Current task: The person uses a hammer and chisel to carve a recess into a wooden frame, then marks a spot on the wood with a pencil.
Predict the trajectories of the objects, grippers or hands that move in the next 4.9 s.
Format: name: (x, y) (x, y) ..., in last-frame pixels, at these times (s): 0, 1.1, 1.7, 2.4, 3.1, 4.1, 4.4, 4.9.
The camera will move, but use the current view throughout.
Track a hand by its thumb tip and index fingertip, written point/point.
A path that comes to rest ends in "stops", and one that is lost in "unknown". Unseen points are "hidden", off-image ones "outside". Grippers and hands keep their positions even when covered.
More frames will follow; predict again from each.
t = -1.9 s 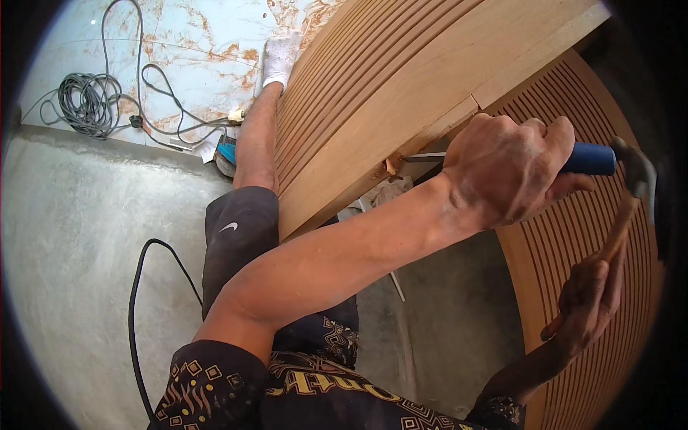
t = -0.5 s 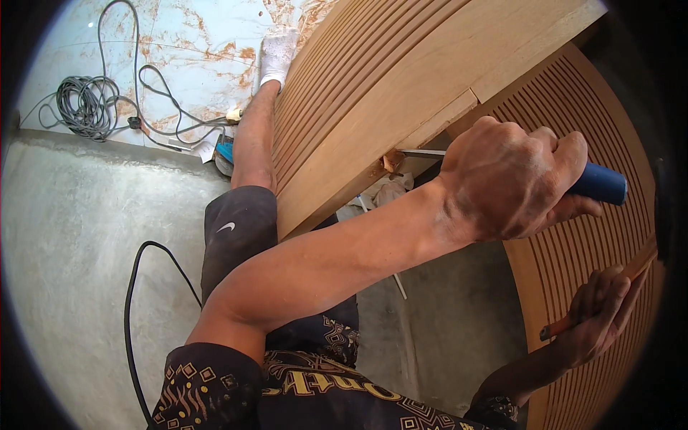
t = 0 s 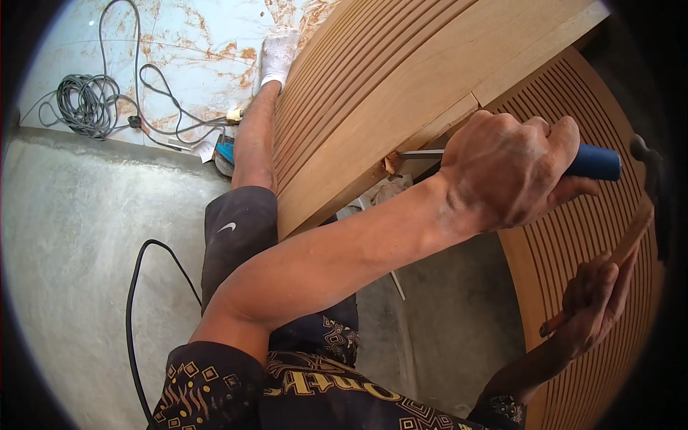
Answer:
blue-handled chisel: (510, 158) (507, 157) (506, 150) (333, 167) (334, 174) (512, 187) (515, 181) (518, 179)
claw hammer with orange wooden handle: (629, 242) (609, 227) (618, 222) (554, 244) (503, 237) (555, 238) (568, 234) (588, 240)
left hand: (578, 192)/(545, 147) (576, 182)/(542, 136) (575, 169)/(537, 135) (397, 164)/(370, 133) (381, 171)/(354, 150) (545, 193)/(542, 185) (544, 179)/(543, 172) (551, 181)/(545, 174)
right hand: (610, 265)/(622, 229) (606, 252)/(615, 218) (608, 246)/(616, 213) (553, 246)/(551, 220) (502, 235)/(499, 210) (556, 235)/(555, 214) (569, 235)/(570, 210) (587, 244)/(589, 216)

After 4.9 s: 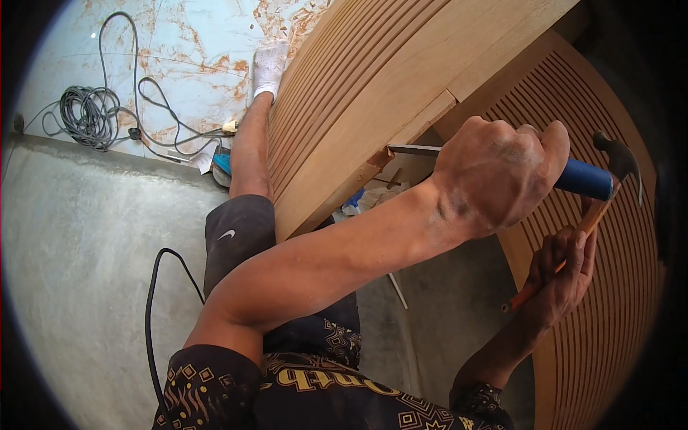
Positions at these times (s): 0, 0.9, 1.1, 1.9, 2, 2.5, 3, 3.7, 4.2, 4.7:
blue-handled chisel: (500, 163) (500, 159) (503, 154) (496, 142) (494, 140) (495, 139) (487, 136) (457, 176) (323, 165) (317, 164)
claw hammer with orange wooden handle: (586, 226) (629, 256) (632, 249) (607, 208) (622, 209) (624, 207) (623, 201) (622, 223) (451, 166) (434, 164)
left hand: (537, 163)/(527, 155) (537, 150)/(527, 148) (538, 143)/(528, 141) (529, 129)/(521, 123) (528, 127)/(520, 121) (522, 126)/(515, 121) (519, 124)/(512, 118) (497, 158)/(482, 148) (370, 166)/(356, 150) (369, 163)/(360, 154)
right hand: (585, 230)/(586, 200) (616, 277)/(629, 242) (615, 268)/(630, 231) (611, 240)/(622, 202) (614, 236)/(622, 200) (612, 225)/(616, 190) (615, 223)/(621, 194) (607, 228)/(609, 204) (390, 159)/(433, 162) (384, 162)/(414, 158)

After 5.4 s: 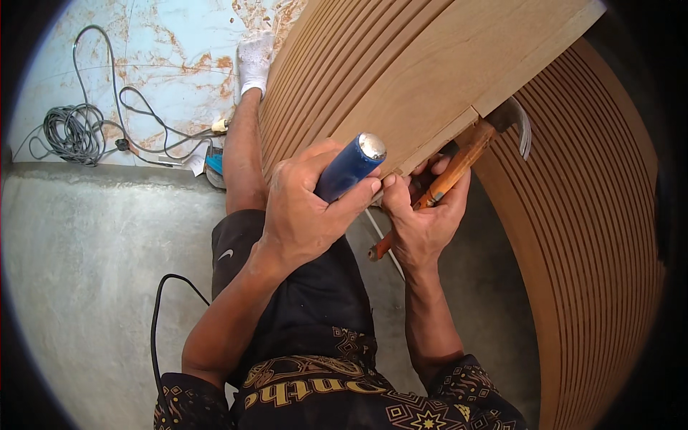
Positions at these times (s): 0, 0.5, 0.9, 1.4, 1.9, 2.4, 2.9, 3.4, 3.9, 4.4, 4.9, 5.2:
blue-handled chisel: (320, 193) (414, 295) (445, 292) (435, 285) (435, 283) (434, 281) (439, 255) (435, 215) (431, 201) (429, 201) (427, 204) (423, 199)
claw hammer with orange wooden handle: (455, 172) (489, 218) (503, 251) (505, 252) (519, 293) (455, 371) (502, 315) (490, 286) (473, 273) (469, 271) (469, 273) (460, 271)
left hand: (371, 185)/(362, 172) (456, 310)/(436, 309) (475, 327)/(470, 314) (467, 312)/(456, 305) (457, 311)/(448, 303) (451, 315)/(449, 302) (464, 282)/(460, 273) (464, 231)/(460, 227) (460, 214)/(456, 209) (459, 216)/(457, 212) (458, 219)/(456, 214) (454, 215)/(451, 209)
right hand: (389, 175)/(430, 166) (462, 199)/(478, 202) (486, 227)/(497, 235) (485, 230)/(495, 239) (512, 301)/(506, 283) (426, 354)/(431, 345) (498, 330)/(491, 299) (505, 294)/(504, 266) (480, 280)/(474, 250) (480, 277)/(471, 249) (475, 279)/(466, 250) (470, 276)/(461, 248)

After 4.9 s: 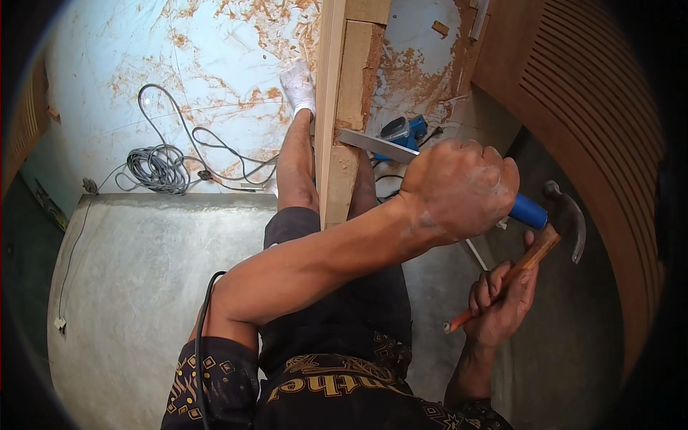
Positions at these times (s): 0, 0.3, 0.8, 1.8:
blue-handled chisel: (444, 173) (441, 169) (440, 170) (478, 201)
claw hammer with orange wooden handle: (527, 263) (514, 262) (510, 260) (541, 263)
left hand: (491, 186)/(484, 179) (486, 182)/(479, 175) (485, 185)/(478, 175) (506, 254)/(519, 242)
right hand: (531, 270)/(524, 234) (525, 267)/(517, 232) (520, 264)/(509, 231) (552, 249)/(545, 227)

